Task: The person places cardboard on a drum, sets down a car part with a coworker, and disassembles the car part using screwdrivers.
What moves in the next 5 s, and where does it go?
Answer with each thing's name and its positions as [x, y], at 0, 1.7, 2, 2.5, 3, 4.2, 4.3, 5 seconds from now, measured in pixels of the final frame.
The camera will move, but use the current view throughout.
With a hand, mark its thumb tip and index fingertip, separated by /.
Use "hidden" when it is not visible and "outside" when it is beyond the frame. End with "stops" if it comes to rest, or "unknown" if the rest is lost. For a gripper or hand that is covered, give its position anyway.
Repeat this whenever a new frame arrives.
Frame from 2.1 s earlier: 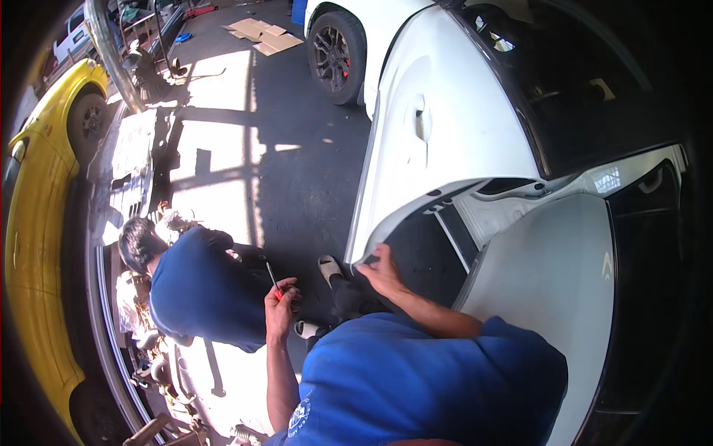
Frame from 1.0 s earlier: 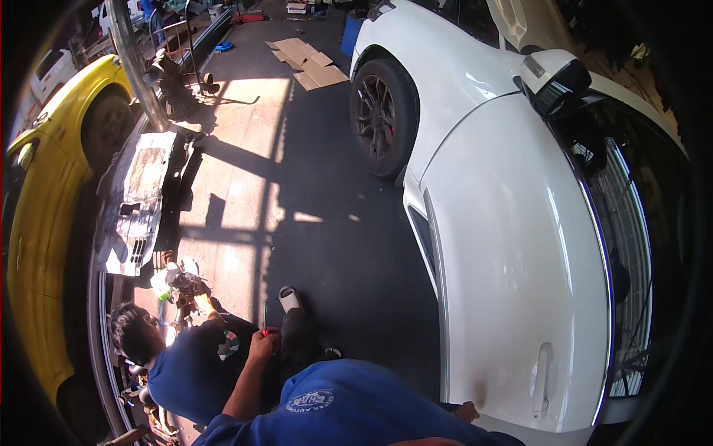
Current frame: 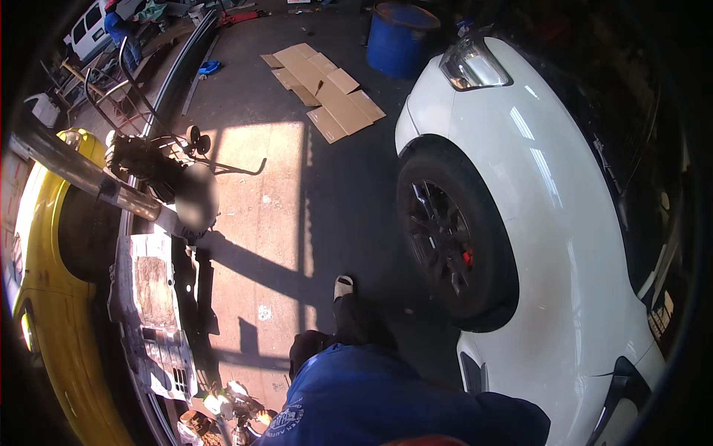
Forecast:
red-handled screwdriver: hidden [240, 86] [285, 86] [289, 104] [288, 100] [361, 14] [369, 6] [374, 28]
brown-handled screwdriver: [320, 86] [320, 86] [320, 86] [319, 88] [311, 100] outside outside [439, 43]
flattened cardboard sheet: [323, 90] [323, 90] [323, 90] [311, 95] [315, 89] outside outside [402, 31]
left hand: [283, 401]/[286, 400] [243, 90]/[243, 91] [288, 90]/[287, 93] [295, 106]/[293, 109] [295, 101]/[293, 103] [358, 3]/[361, 2] [367, 6]/[371, 6] [374, 29]/[376, 30]
right hand: [450, 383]/[460, 376] [335, 106]/[334, 115] [328, 108]/[333, 113] [319, 102]/[322, 104] [305, 118]/[305, 122] outside [407, 5]/[409, 5] [440, 54]/[444, 56]

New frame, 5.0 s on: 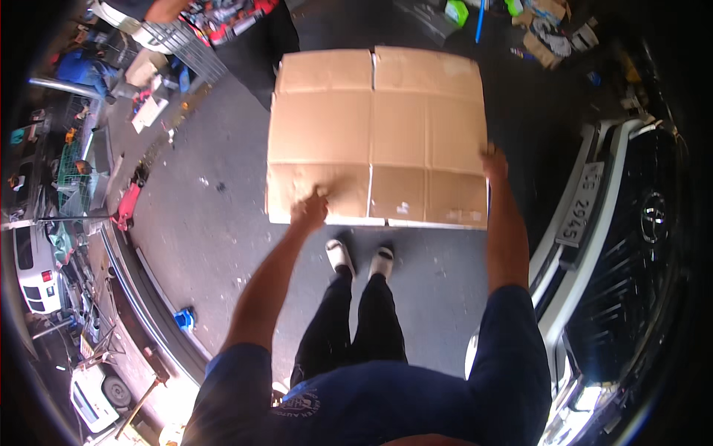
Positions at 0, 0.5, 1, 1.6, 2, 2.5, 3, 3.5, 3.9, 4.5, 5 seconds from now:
red-handled screwdriver: [323, 196] [321, 201] [289, 253] [307, 277] [312, 285] [317, 273] [265, 223] [300, 193] [314, 166] [330, 136] [330, 136]
brown-handled screwdriver: [488, 165] [464, 282] [448, 320] [475, 283] [480, 294] [471, 278] [461, 260] [417, 235] [393, 198] [402, 189] hidden
flattened cardboard sheet: [375, 136] [391, 153] stops
left hand: [327, 204]/[329, 196] [318, 213]/[322, 202] [293, 258]/[295, 257] [315, 286]/[317, 282] [320, 290]/[322, 291] [323, 279]/[326, 271] [273, 223]/[276, 216] [301, 199]/[302, 190] [318, 174]/[312, 163] [98, 99]/[99, 44] unknown
right hand: [481, 153]/[487, 152] [458, 273]/[468, 273] [450, 299]/[441, 311] [467, 265]/[461, 275] [470, 273]/[466, 287] [462, 260]/[461, 271] [453, 246]/[456, 247] [415, 233]/[419, 231] [399, 205]/[405, 195] [387, 197]/[389, 185] [411, 191]/[415, 183]

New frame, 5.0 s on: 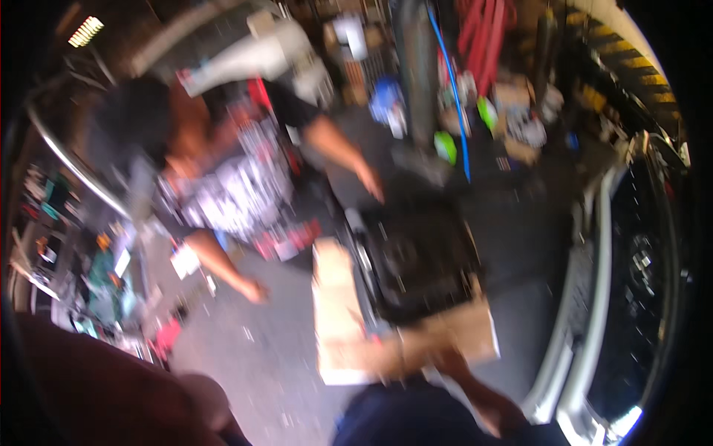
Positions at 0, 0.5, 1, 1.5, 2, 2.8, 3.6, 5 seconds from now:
brown-handled screwdriver: hidden hidden hidden [470, 313] [429, 203] [415, 208] [427, 211] [431, 205]
right hand: [431, 354]/[433, 346] [419, 329]/[424, 311] [418, 342]/[415, 334] [470, 323]/[467, 303] [422, 214]/[425, 183] [410, 217]/[410, 189] [417, 215]/[426, 195] [427, 181]/[435, 183]

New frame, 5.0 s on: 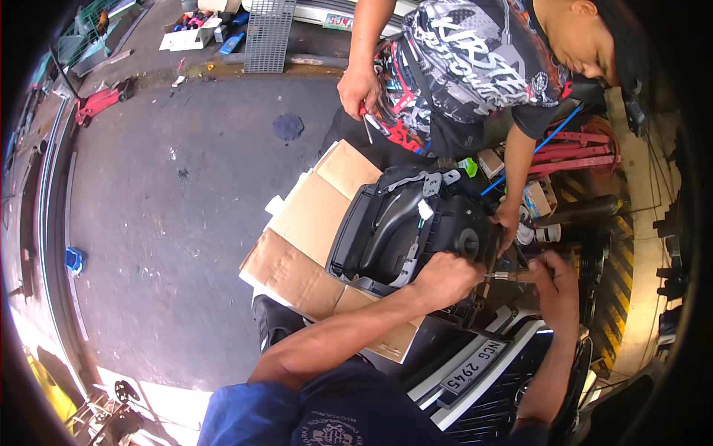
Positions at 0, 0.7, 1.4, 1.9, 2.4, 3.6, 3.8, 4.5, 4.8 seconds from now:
brown-handled screwdriver: [515, 275] [521, 281] [523, 300] [523, 279] [517, 251] [530, 253] [535, 264] [529, 228] [515, 200]
left hand: [471, 281]/[471, 276] [476, 290]/[474, 284] [467, 302]/[479, 290] [463, 279]/[467, 279] [474, 260]/[475, 256] [462, 246]/[466, 240] [463, 242]/[467, 235] [307, 253]/[307, 250] [321, 222]/[324, 217]
right hand: [537, 261]/[535, 265] [528, 281]/[530, 272] [537, 291]/[536, 294] [532, 269]/[532, 276] [524, 256]/[527, 252] [535, 257]/[540, 247] [544, 271]/[547, 266] [537, 227]/[540, 226] [520, 197]/[523, 196]

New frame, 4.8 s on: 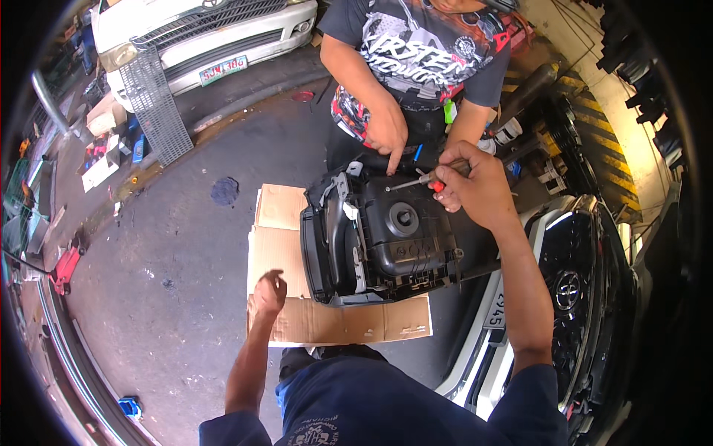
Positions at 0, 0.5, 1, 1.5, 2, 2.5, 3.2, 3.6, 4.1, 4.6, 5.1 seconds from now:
brown-handled screwdriver: [438, 175] [435, 167] [434, 177] [433, 196] [425, 184] [424, 168] [428, 172] [426, 166] [413, 146] [422, 143] [388, 140]
left hand: [281, 280]/[281, 273] [352, 212]/[357, 195] [377, 211]/[376, 185] [379, 230]/[384, 208] [381, 237]/[385, 208] [376, 236]/[379, 202] unknown
right hand: [442, 169]/[445, 165] [433, 167]/[438, 162] [440, 178]/[442, 171] [433, 205]/[459, 182] [462, 171]/[469, 169] [466, 148]/[451, 161] [473, 152]/[457, 165] [466, 147]/[453, 161] [435, 128]/[425, 147] [451, 140]/[437, 139] [411, 80]/[415, 85]

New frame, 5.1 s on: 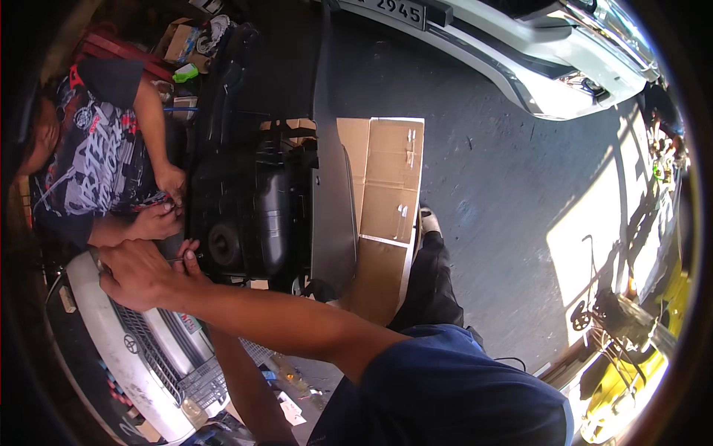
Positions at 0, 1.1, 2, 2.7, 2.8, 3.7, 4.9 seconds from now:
brown-handled screwdriver: [167, 260] [164, 262] hidden [206, 83] [205, 80] [193, 101] [423, 92]
left hand: [190, 249]/[185, 240] [192, 257]/[190, 249] [219, 206]/[209, 192] [253, 120]/[247, 115] [254, 119]/[247, 113] [242, 138]/[236, 131] [406, 223]/[403, 228]
right hand: [111, 280]/[115, 262] [94, 267]/[106, 267] [162, 185]/[159, 180] [193, 77]/[201, 69] [196, 74]/[202, 71] [178, 91]/[185, 90] [433, 94]/[424, 98]

